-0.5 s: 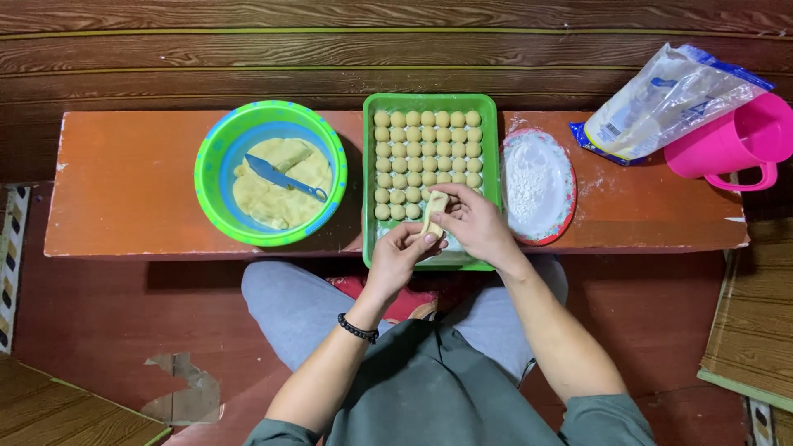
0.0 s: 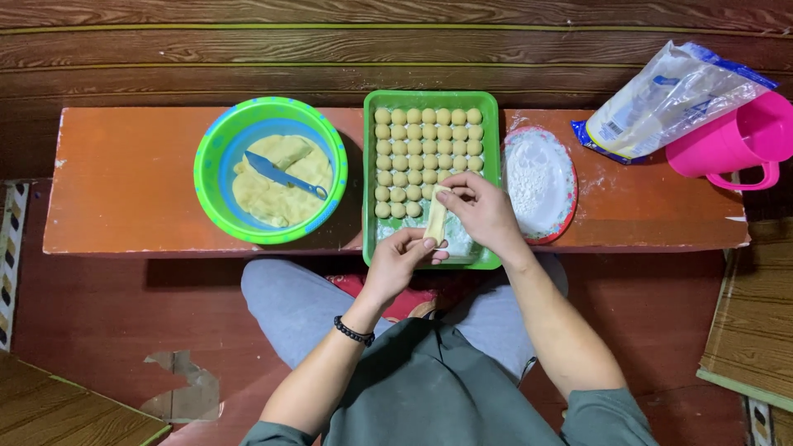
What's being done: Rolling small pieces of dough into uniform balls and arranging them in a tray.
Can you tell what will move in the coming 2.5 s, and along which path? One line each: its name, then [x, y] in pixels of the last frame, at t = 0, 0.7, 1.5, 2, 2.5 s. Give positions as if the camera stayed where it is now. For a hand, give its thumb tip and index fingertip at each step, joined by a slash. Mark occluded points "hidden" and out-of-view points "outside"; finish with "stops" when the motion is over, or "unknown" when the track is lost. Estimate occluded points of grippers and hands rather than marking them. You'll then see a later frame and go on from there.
left hand: [429, 241]/[431, 233] [428, 234]/[424, 222] [430, 231]/[427, 220] [428, 235]/[429, 222] [417, 222]/[419, 210]
right hand: [440, 197]/[443, 185] [431, 233]/[430, 218] [431, 215]/[431, 195] [441, 200]/[445, 188] [424, 228]/[428, 211]

